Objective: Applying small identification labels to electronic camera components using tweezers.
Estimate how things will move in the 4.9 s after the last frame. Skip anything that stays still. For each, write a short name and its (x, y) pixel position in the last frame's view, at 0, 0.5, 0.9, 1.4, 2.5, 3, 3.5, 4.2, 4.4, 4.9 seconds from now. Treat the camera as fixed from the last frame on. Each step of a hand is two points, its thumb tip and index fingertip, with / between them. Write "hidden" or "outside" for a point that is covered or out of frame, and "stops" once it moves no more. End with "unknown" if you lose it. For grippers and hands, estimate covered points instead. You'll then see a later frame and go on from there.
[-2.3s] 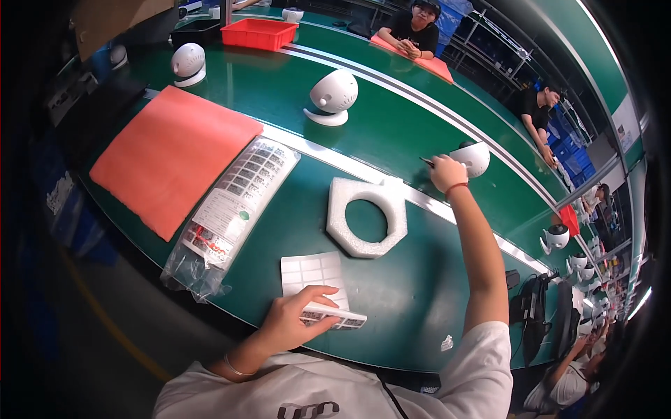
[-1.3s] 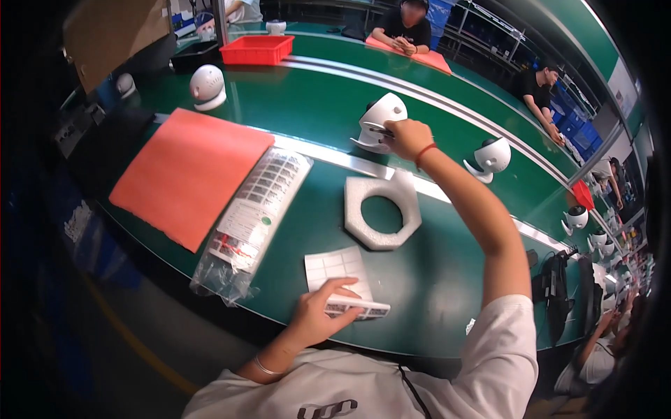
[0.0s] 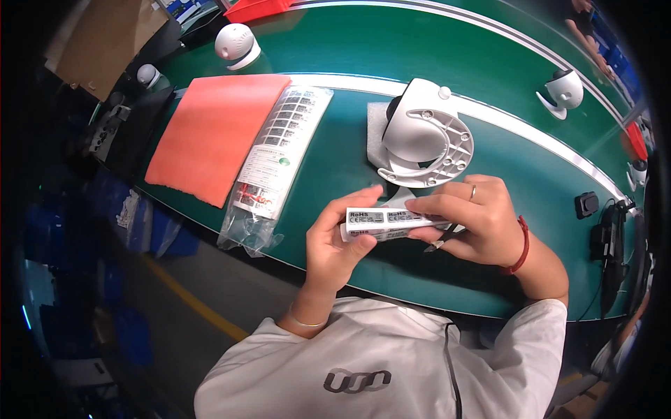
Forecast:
sheet of RoHS labels: (386, 221) (402, 246) (402, 249) (391, 232) (391, 246) stops
black tweezers: (442, 238) (521, 199) (468, 206) (441, 260) (437, 226) (459, 217) (446, 223) (538, 118) (462, 112) (479, 72)
white round camera with stand: (423, 132) (423, 132) (423, 132) (423, 132) (423, 132) (423, 132) (423, 132) (423, 132) (414, 131) (497, 55)
left hand: (372, 236)/(368, 199) (381, 231)/(378, 223) (377, 230)/(368, 233) (374, 232)/(368, 226) (375, 247)/(371, 217) (375, 247)/(372, 219) (378, 248)/(373, 221) (382, 248)/(381, 223) (384, 250)/(381, 227) (390, 251)/(387, 229)
right hand: (418, 237)/(417, 209) (557, 168)/(490, 193) (443, 231)/(436, 189) (422, 247)/(417, 236) (438, 215)/(431, 199) (437, 208)/(440, 195) (438, 207)/(437, 203) (524, 108)/(513, 91) (459, 121)/(463, 111) (487, 74)/(495, 74)

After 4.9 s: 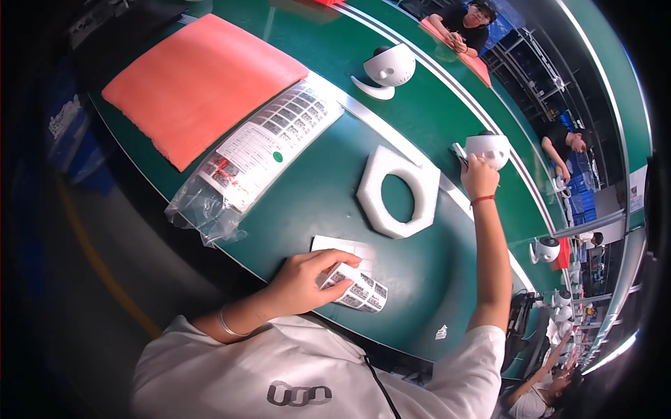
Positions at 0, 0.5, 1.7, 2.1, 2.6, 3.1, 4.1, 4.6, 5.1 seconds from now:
sheet of RoHS labels: (352, 279) (351, 279) (364, 275) (369, 286) (361, 274) (359, 276) (356, 285) stops
black tweezers: (461, 156) (415, 121) (402, 300) (415, 297) (433, 294) (420, 301) (401, 271) (411, 256) (386, 265)
white round camera with stand: (485, 153) (540, 227) stops
left hand: (350, 283)/(355, 262) (350, 283)/(356, 262) (351, 279)/(344, 254) (361, 288)/(358, 280) (355, 268)/(357, 253) (354, 274)/(353, 235) (352, 285)/(353, 245) unknown
right hand: (466, 161)/(473, 164) (411, 124)/(411, 116) (385, 287)/(400, 263) (414, 277)/(406, 274) (411, 303)/(419, 274) (402, 295)/(409, 284) (395, 274)/(401, 255) (403, 260)/(411, 249) (385, 267)/(390, 252)

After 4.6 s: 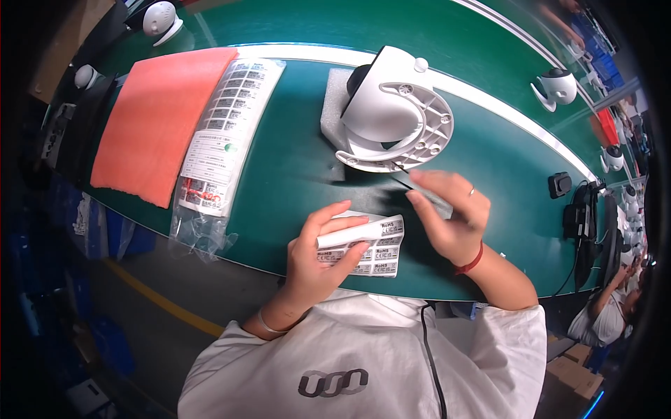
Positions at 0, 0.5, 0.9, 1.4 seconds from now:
sheet of RoHS labels: (366, 247) (365, 249) (374, 245) (380, 242)
black tweezers: (421, 191) (390, 214) (544, 134) (469, 57)
white round camera with stand: (393, 108) (393, 108) (393, 108) (443, 24)
right hand: (414, 198)/(416, 183) (392, 216)/(384, 198) (507, 124)/(497, 99) (453, 57)/(465, 56)

